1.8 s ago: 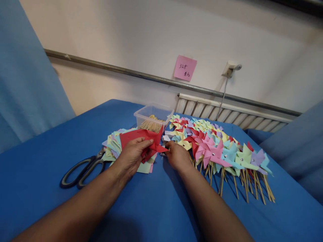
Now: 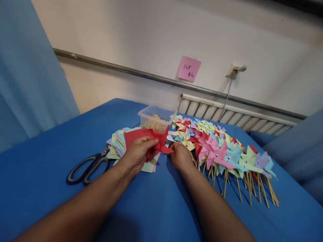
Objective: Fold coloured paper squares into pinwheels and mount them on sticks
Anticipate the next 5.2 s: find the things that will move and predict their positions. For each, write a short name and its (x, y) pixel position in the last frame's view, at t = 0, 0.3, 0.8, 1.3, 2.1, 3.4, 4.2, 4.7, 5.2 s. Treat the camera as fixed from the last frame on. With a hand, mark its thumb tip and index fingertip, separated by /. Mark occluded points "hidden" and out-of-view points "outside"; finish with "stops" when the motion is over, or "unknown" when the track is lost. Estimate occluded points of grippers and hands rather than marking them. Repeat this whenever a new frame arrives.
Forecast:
red paper pinwheel: (159, 145) (160, 144) (160, 144) (165, 147) (164, 147) (165, 144) stops
left hand: (160, 141)/(156, 145) (160, 142)/(155, 145) (161, 142)/(152, 147) (164, 147)/(158, 153) (163, 148)/(157, 153) (163, 147)/(160, 152) (163, 147)/(160, 152) (167, 147)/(162, 152) (169, 148)/(164, 153)
right hand: (173, 150)/(170, 151) (171, 148)/(170, 150) (174, 148)/(177, 152) (170, 149)/(173, 154) (168, 156)/(166, 156) (165, 155)/(163, 153) (164, 152)/(166, 154) (169, 151)/(167, 152) (170, 151)/(169, 152)

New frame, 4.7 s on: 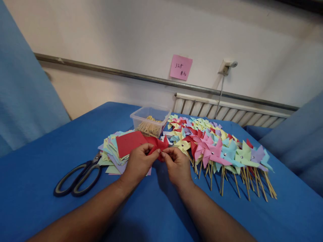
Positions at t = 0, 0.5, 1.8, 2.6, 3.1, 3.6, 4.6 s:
red paper pinwheel: (159, 147) (160, 147) (161, 148) (162, 149) (165, 150) (163, 149) (158, 151)
left hand: (160, 150)/(156, 155) (162, 151)/(158, 156) (162, 154)/(159, 157) (164, 154)/(163, 158) (165, 153)/(161, 154) (163, 151)/(159, 145) (160, 148)/(157, 157)
right hand: (163, 153)/(162, 154) (164, 153)/(164, 155) (165, 154)/(164, 157) (166, 153)/(169, 150) (164, 152)/(165, 149) (170, 153)/(168, 154) (169, 154)/(162, 152)

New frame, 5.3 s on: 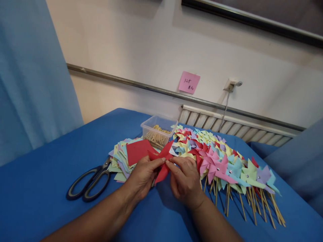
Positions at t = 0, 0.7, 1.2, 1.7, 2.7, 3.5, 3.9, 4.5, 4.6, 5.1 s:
red paper pinwheel: (163, 160) (171, 177) (172, 180) (169, 174) (169, 165) stops
wooden stick: hidden hidden hidden (164, 111) (174, 187) stops
left hand: (168, 158)/(164, 160) (170, 177)/(168, 176) (171, 182)/(173, 176) (168, 176)/(167, 173) (173, 164)/(169, 166) (173, 165)/(168, 166) (173, 166)/(169, 166) (173, 165)/(168, 166) stops
right hand: (174, 174)/(166, 163) (156, 123)/(158, 122) unknown

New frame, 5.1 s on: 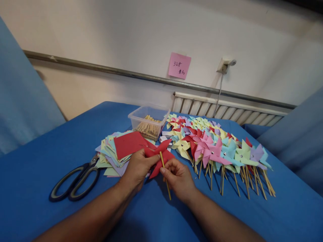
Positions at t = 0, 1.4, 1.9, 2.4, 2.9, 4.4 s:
wooden stick: (166, 175) (167, 176) (168, 176) (168, 177) (168, 175) (176, 185)

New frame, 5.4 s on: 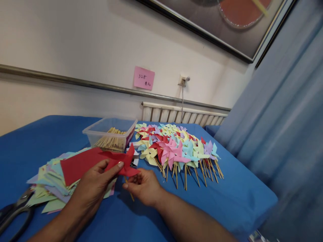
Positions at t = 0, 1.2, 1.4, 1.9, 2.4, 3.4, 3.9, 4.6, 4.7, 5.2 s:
red paper pinwheel: (123, 164) (156, 153) (155, 153) (154, 155) stops
wooden stick: (129, 189) (151, 178) (151, 178) stops
red paper square: (81, 165) (81, 165) (81, 165) (81, 165) (81, 165) (95, 163) (92, 161) (76, 150) (87, 152) (120, 169)
right hand: (118, 188)/(127, 183) (149, 172)/(153, 173) (151, 173)/(155, 173) (142, 188)/(141, 194) (124, 170)/(122, 178) (107, 195)/(108, 200) (103, 200)/(105, 205) (102, 196)/(105, 202) (109, 187)/(109, 193) (127, 168)/(127, 174)

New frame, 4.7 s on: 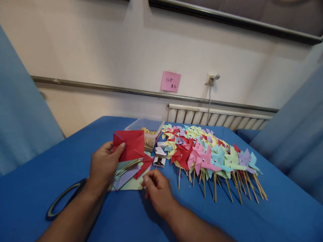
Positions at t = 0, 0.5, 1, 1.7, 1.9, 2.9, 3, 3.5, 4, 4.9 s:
red paper square: (129, 145) (153, 163) (151, 163) (147, 162) (148, 162) (145, 164) (145, 164) (148, 163) (144, 157) (147, 160)
left hand: (126, 144)/(124, 143) (151, 155)/(151, 160) (140, 150)/(147, 155) (148, 156)/(147, 152) (148, 157)/(148, 151) (148, 158)/(150, 153) (148, 158)/(150, 153) (145, 156)/(149, 155) (139, 153)/(142, 149) (143, 156)/(147, 152)
right hand: (144, 176)/(144, 182) (158, 163)/(157, 167) (159, 163)/(159, 171) (149, 171)/(150, 168) (146, 175)/(146, 172) (157, 165)/(160, 164) (159, 164)/(162, 163) (170, 158)/(170, 159) (159, 168)/(159, 162) (155, 175)/(150, 167)

